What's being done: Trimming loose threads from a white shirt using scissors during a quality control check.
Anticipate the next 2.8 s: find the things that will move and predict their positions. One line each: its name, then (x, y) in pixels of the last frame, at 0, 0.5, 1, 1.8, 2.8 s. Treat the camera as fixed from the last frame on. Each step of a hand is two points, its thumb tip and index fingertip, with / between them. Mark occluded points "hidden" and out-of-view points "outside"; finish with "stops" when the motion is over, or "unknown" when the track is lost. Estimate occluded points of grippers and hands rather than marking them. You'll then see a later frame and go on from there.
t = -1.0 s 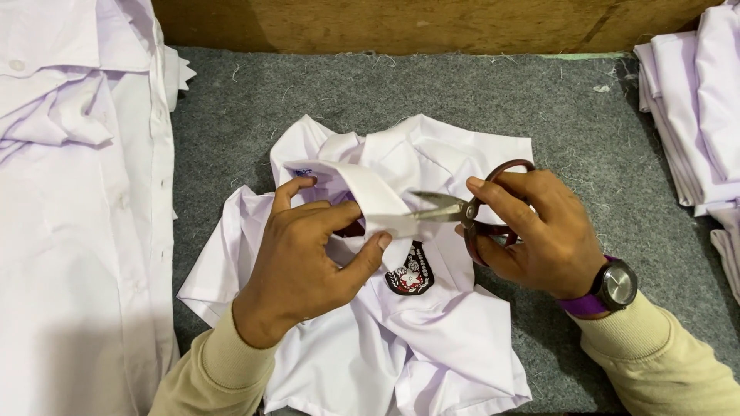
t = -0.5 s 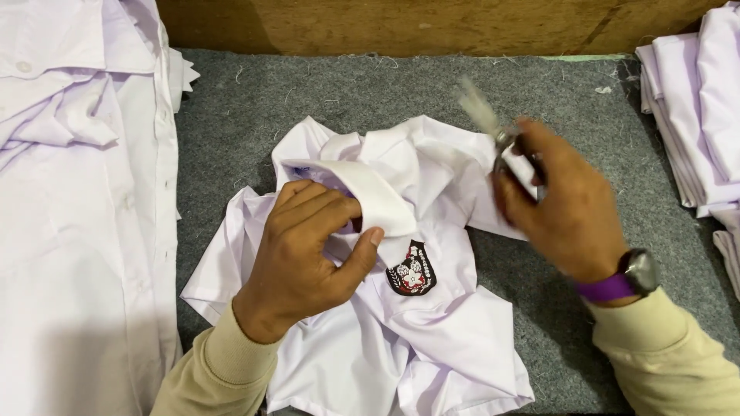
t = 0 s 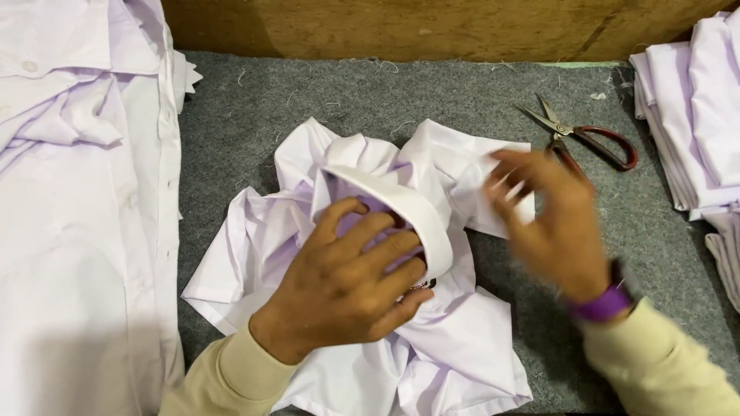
left hand: (434, 283)/(415, 267) (388, 230)/(362, 164) (397, 219)/(405, 224) (398, 242)/(397, 213) (390, 263)/(341, 240)
right hand: (491, 191)/(492, 159) (447, 240)/(430, 204) (452, 225)/(426, 210) (491, 209)/(472, 176) (391, 271)/(429, 283)

